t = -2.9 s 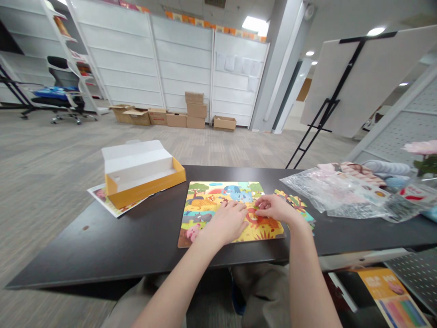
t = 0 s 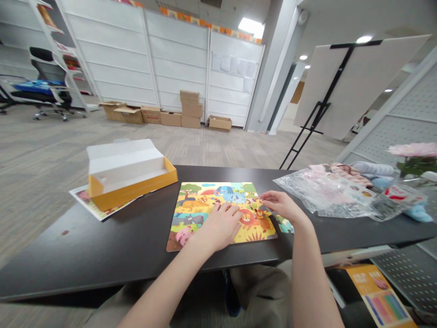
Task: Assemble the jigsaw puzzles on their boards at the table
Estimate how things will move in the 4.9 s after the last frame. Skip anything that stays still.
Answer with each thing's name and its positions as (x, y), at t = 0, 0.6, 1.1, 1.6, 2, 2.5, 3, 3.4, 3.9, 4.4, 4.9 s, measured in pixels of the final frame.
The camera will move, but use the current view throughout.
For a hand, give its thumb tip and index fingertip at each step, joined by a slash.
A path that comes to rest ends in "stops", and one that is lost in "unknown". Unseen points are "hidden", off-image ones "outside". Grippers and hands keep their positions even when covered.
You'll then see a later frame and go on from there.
blue and cream sky puzzle piece: (288, 226) (288, 226) (288, 226) (292, 222) (288, 210) (247, 207) (228, 206) (242, 193) (235, 178) (235, 183) (240, 185)
left hand: (241, 223)/(242, 218) (241, 223)/(242, 218) (241, 224)/(242, 219) (240, 223)/(241, 218) (241, 223)/(242, 218) (246, 208)/(247, 203) (224, 204)/(226, 197) (224, 216)/(228, 209) (225, 222)/(224, 217) stops
right hand: (261, 203)/(260, 200) (259, 210)/(260, 205) (276, 203)/(277, 201) (291, 232)/(292, 222) (283, 214)/(282, 213) (247, 208)/(243, 201) (235, 217)/(233, 206) (243, 198)/(245, 192) (241, 184)/(239, 176) (241, 189)/(237, 181) (240, 190)/(237, 187)

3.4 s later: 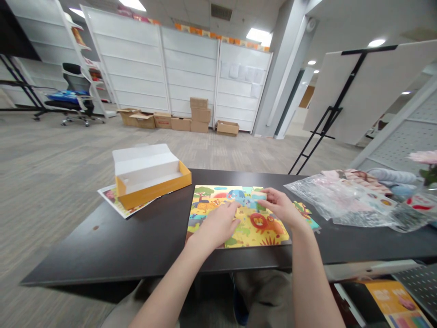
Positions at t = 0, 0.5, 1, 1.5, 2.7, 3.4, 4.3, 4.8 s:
blue and cream sky puzzle piece: (258, 196) (250, 182) (249, 187) (253, 189) (251, 189) stops
left hand: (238, 219)/(241, 211) (238, 224)/(237, 220) stops
right hand: (256, 201)/(257, 196) (252, 188)/(250, 180) (251, 193)/(247, 185) (251, 194)/(248, 190) (254, 191)/(249, 188) (254, 188)/(250, 187) (256, 191)/(253, 191) (287, 185)/(286, 183)

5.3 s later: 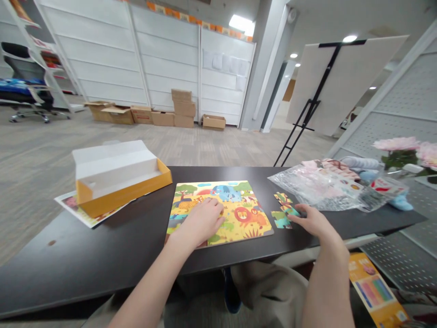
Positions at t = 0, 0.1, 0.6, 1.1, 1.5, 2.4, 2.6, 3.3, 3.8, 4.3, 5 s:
green and teal puzzle piece: (281, 220) (281, 220) (281, 220) (283, 222) (275, 203) (193, 201) (170, 195) (188, 222) (213, 218) (225, 203) (212, 211)
left hand: (223, 217)/(221, 217) (222, 217)/(221, 218) (223, 216)/(221, 217) (223, 218)/(221, 218) (223, 218)/(221, 218) (199, 198)/(201, 190) (175, 188)/(176, 187) (206, 204)/(205, 204) (220, 205)/(220, 205) (226, 207)/(228, 192) (218, 211)/(219, 196)

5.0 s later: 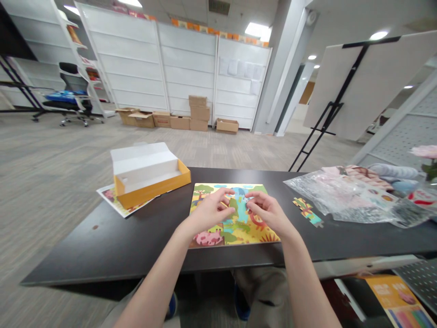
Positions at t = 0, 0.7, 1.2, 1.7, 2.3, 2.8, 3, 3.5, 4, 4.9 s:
green and teal puzzle piece: (238, 208) (217, 223) (189, 229) (205, 233) (217, 230) (221, 231) stops
left hand: (235, 210)/(236, 197) (212, 220)/(212, 213) (190, 222)/(187, 219) (206, 227)/(203, 226) (211, 226)/(212, 224) (222, 244)/(220, 229) (223, 245)/(223, 226) (223, 247)/(223, 225) (224, 246)/(223, 226) (220, 245)/(217, 228)

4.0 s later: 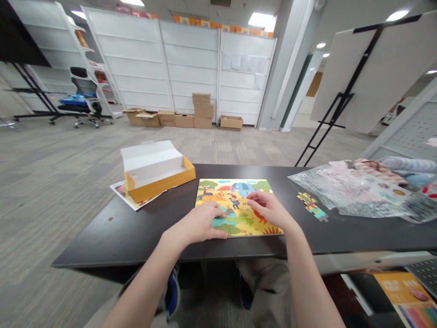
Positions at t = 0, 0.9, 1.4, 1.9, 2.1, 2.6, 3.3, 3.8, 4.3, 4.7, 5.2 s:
teal corner puzzle piece with red leaves: (316, 212) (316, 212) (312, 211) (309, 210) (307, 210) (257, 208) (210, 217) (198, 232) (200, 229) stops
left hand: (228, 237)/(226, 219) (223, 236)/(221, 221) (230, 222)/(218, 226) (232, 212)/(218, 220) (232, 211)/(219, 218) (258, 208)/(255, 200) (212, 209)/(209, 205) (198, 227)/(195, 224) (197, 221)/(196, 223) (207, 240)/(209, 220) (210, 237)/(210, 220)
right hand: (247, 202)/(246, 202) (249, 202)/(248, 202) (307, 201)/(310, 202) unknown

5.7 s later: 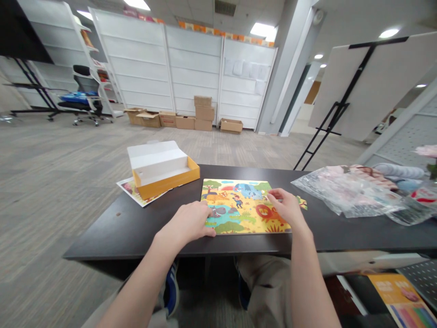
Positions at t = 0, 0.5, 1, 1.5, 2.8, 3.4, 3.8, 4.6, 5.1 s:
yellow and green patterned puzzle piece: (302, 202) (292, 201) (303, 204) (295, 197) (272, 195) stops
yellow box with open white lid: (165, 173) (165, 173) (165, 173) (165, 173) (165, 173) (165, 173) (165, 173) (191, 162) (236, 175)
left hand: (215, 231)/(212, 221) (232, 203)/(222, 212) (236, 199)/(226, 209) (238, 199)/(229, 210) (235, 207)/(231, 211) (233, 207)/(229, 210) (186, 188)/(186, 186) (182, 181)/(183, 178) (222, 188)/(225, 186)
right hand: (269, 196)/(268, 196) (289, 203)/(291, 205) (299, 206)/(309, 203) (293, 199)/(303, 191) (271, 192)/(272, 190) (270, 196)/(269, 194) (271, 200)/(272, 197) stops

